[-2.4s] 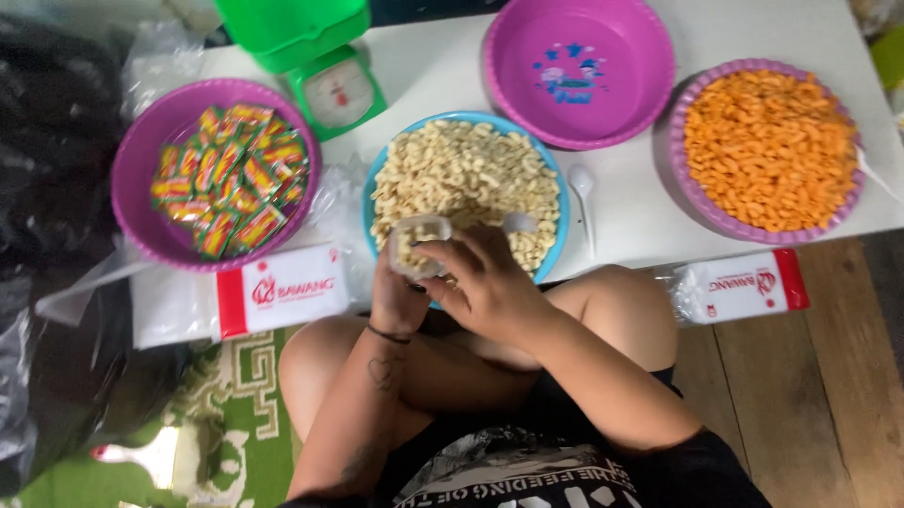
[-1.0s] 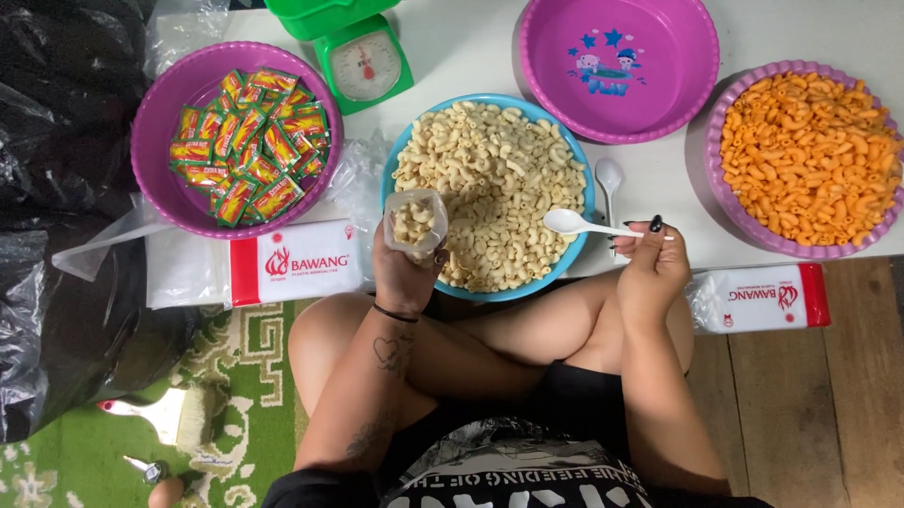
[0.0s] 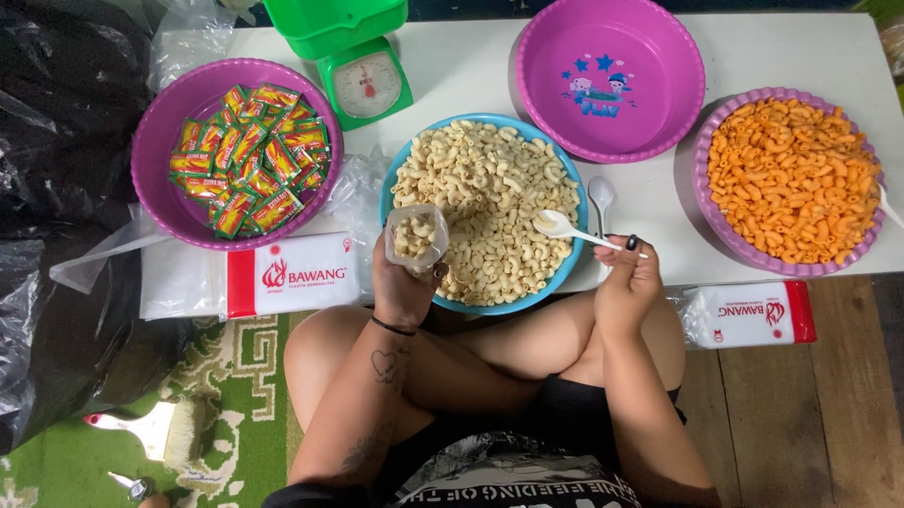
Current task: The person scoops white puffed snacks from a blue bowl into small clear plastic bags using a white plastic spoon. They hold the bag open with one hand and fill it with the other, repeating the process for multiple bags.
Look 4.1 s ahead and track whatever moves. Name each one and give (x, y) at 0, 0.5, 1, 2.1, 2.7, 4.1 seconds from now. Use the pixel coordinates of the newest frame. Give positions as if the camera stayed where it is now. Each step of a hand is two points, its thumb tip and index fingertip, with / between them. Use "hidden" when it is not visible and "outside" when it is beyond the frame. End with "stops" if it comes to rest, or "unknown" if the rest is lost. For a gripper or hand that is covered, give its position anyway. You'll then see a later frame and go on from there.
small clear plastic bag of puffed snacks: (415, 237) (422, 239) (449, 246) (456, 247) (415, 226) (426, 228)
white plastic spoon: (582, 234) (580, 239) (505, 246) (464, 258) (553, 265) (537, 257)
left hand: (390, 219)/(418, 231) (397, 219)/(424, 230) (417, 222)/(452, 223) (422, 218)/(462, 222) (390, 217)/(423, 213) (400, 212)/(431, 217)
right hand: (636, 243)/(615, 244) (651, 249)/(627, 248) (562, 261)/(539, 257) (496, 285)/(476, 278) (609, 249)/(584, 263) (595, 256)/(571, 260)

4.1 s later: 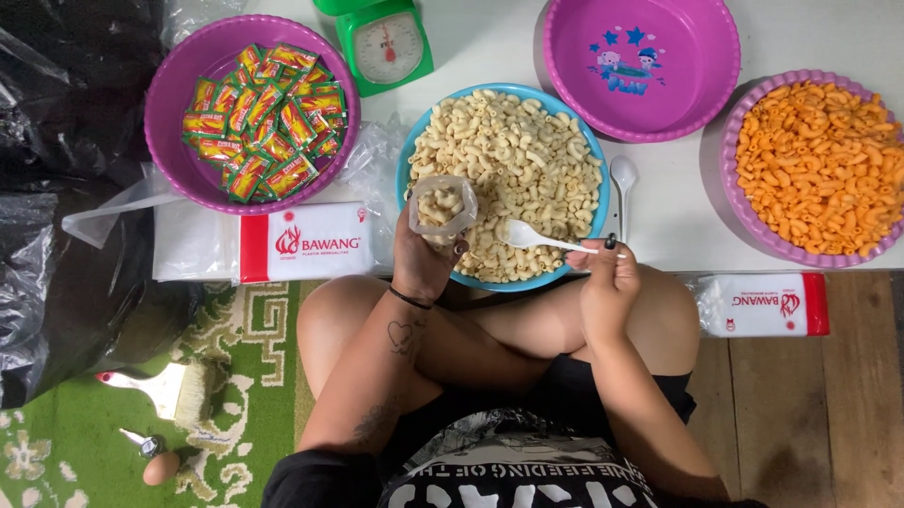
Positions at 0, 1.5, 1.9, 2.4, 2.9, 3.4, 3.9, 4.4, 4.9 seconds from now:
small clear plastic bag of puffed snacks: (442, 207) (468, 222) (471, 220) (469, 220) (489, 217) (496, 205) (479, 206) (468, 207) (450, 189)
white plastic spoon: (554, 243) (543, 223) (513, 234) (538, 207) (559, 185) (563, 183) (552, 197) (545, 197) (556, 262)
left hand: (416, 190)/(448, 197) (431, 197)/(467, 200) (433, 199)/(468, 205) (452, 199)/(488, 218) (436, 207)/(497, 231) (501, 244)/(492, 208) (497, 254)/(448, 188) (436, 208)/(435, 227) (409, 191)/(395, 203)
right hand: (614, 244)/(588, 247) (619, 239)/(587, 238) (553, 275)/(533, 258) (601, 187)/(581, 182) (523, 187)/(527, 199) (528, 184)/(534, 190) (516, 192)/(518, 204) (509, 196)/(515, 207) (517, 193)/(505, 176)

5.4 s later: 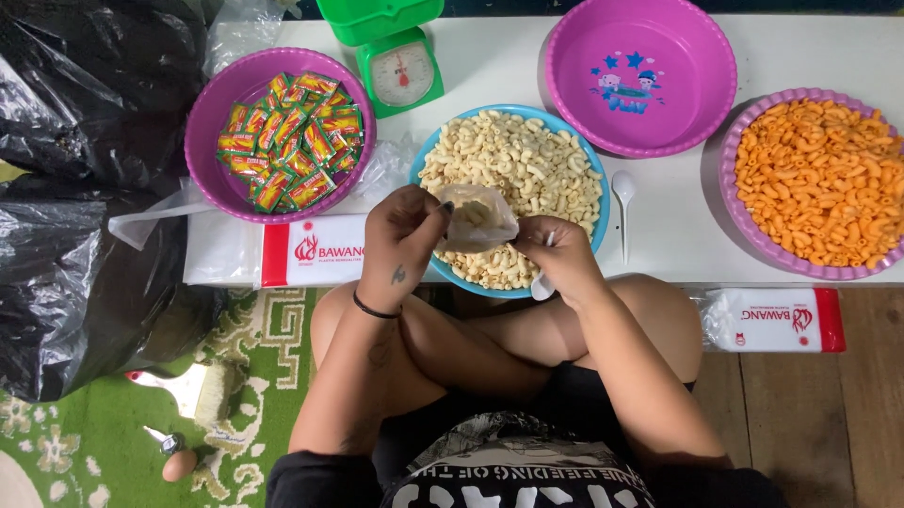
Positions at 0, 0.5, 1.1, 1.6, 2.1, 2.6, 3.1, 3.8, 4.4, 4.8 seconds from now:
small clear plastic bag of puffed snacks: (473, 219) (466, 185) outside outside outside outside (354, 16) (480, 226) stops
white plastic spoon: (544, 277) (521, 296) (576, 314) (577, 314) (580, 315) (575, 306) (573, 289) (540, 219) (564, 234) (581, 245)
left hand: (444, 209)/(445, 228) (427, 180)/(433, 205) outside/(326, 7) outside/(307, 27) outside/(305, 29) outside/(331, 29) (312, 0)/(311, 42) (460, 230)/(444, 238) (470, 211)/(496, 224) (457, 207)/(476, 193)
right hand: (509, 240)/(510, 231) (509, 224)/(492, 225) (579, 259)/(565, 253) (576, 260)/(564, 254) (581, 262)/(570, 258) (598, 264)/(583, 253) (569, 261)/(566, 236) (514, 211)/(516, 214) (501, 205)/(509, 202) (483, 258)/(481, 250)

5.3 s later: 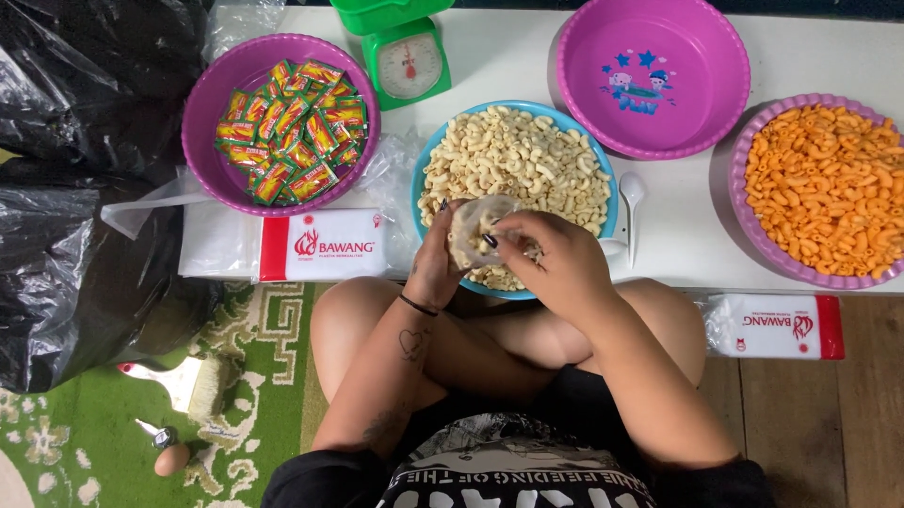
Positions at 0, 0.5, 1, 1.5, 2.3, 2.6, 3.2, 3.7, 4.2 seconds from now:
small clear plastic bag of puffed snacks: (479, 233) (495, 243) (483, 243) (493, 241) (484, 233) stops
left hand: (449, 206)/(475, 201) (491, 253)/(461, 251) (451, 234)/(438, 205) (473, 240)/(467, 208) (440, 217)/(438, 207) (437, 219)/(435, 209) (439, 220)/(436, 211) (440, 219)/(456, 203) (440, 216)/(464, 202)
right hand: (504, 237)/(500, 225) (521, 241)/(510, 229) (519, 241)/(502, 220) (523, 230)/(511, 212) (684, 238)/(652, 243) (676, 243)/(644, 248) (664, 248)/(634, 248) (657, 248)/(629, 250) (686, 248)/(656, 248)

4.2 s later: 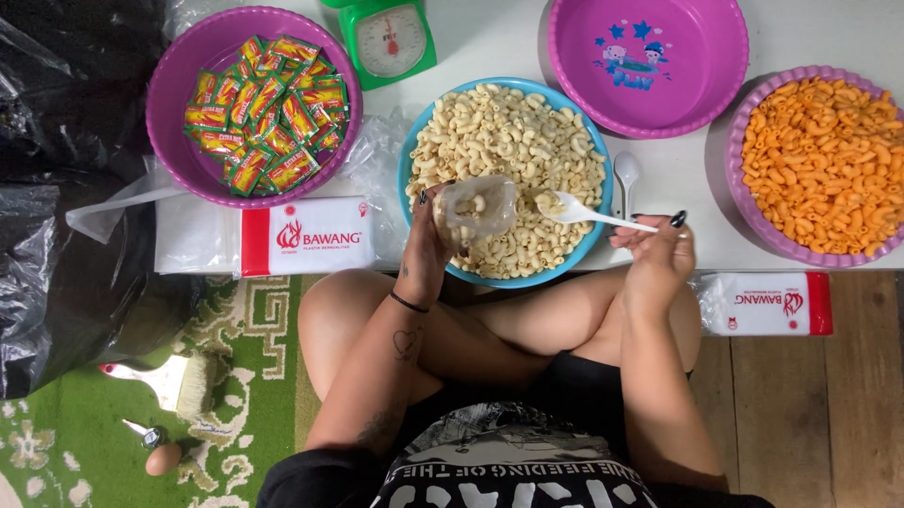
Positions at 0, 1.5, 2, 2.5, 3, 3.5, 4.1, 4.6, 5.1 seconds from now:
small clear plastic bag of puffed snacks: (475, 209) (467, 223) (468, 225) (474, 223) (460, 207) (450, 199) (454, 201) stops
white plastic spoon: (599, 217) (495, 221) (518, 223) (532, 216) (610, 192) (622, 254) (599, 251) (605, 252) (604, 244)
left hand: (425, 196)/(450, 181) (500, 248)/(483, 211) (499, 243)/(478, 186) (498, 250)/(479, 194) (489, 245)/(470, 199) (479, 238)/(453, 188) stops
right hand: (678, 223)/(648, 223) (552, 233)/(523, 223) (563, 228)/(542, 222) (576, 223)/(555, 219) (694, 207)/(679, 206) (670, 230)/(653, 249) (636, 239)/(620, 249) (664, 246)/(642, 252) (661, 244)/(640, 247)

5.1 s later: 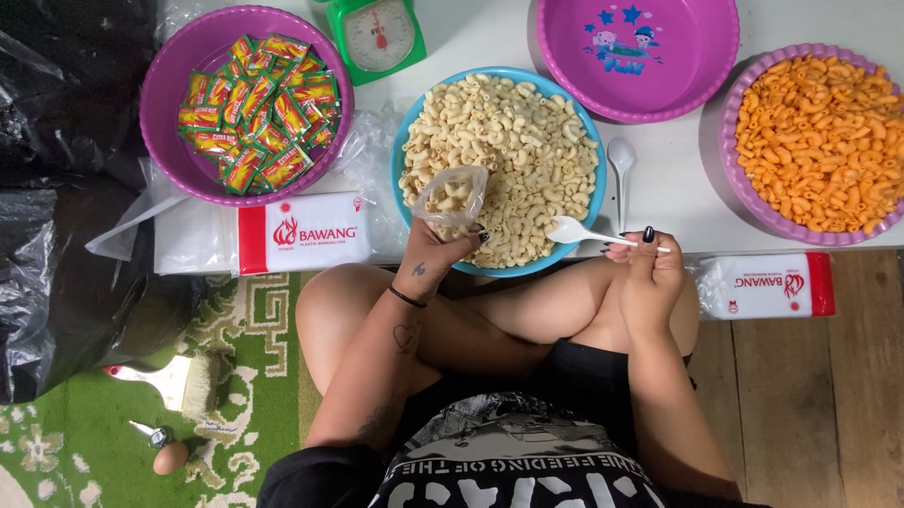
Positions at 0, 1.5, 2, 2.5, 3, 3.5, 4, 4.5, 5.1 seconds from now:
small clear plastic bag of puffed snacks: (452, 200) (475, 221) (464, 214) (459, 210) (464, 212) (467, 214) (474, 223) (480, 224) (462, 210)
white plastic spoon: (599, 237) (504, 226) (582, 208) (564, 242) (573, 236) (588, 235) (532, 222) (505, 232) (606, 222)
left hand: (476, 240)/(448, 190) (493, 249)/(469, 188) (485, 245)/(460, 190) (475, 241)/(449, 189) (478, 243)/(450, 189) (474, 244)/(448, 187) (486, 249)/(463, 195) (488, 251)/(467, 193) (473, 239)/(450, 185)
right hand: (656, 236)/(636, 239) (543, 238)/(520, 230) (667, 209)/(636, 214) (627, 227)/(603, 237) (618, 234)/(600, 238) (662, 245)/(635, 244) (583, 253)/(557, 238) (560, 261)/(526, 246) (664, 215)/(638, 224)

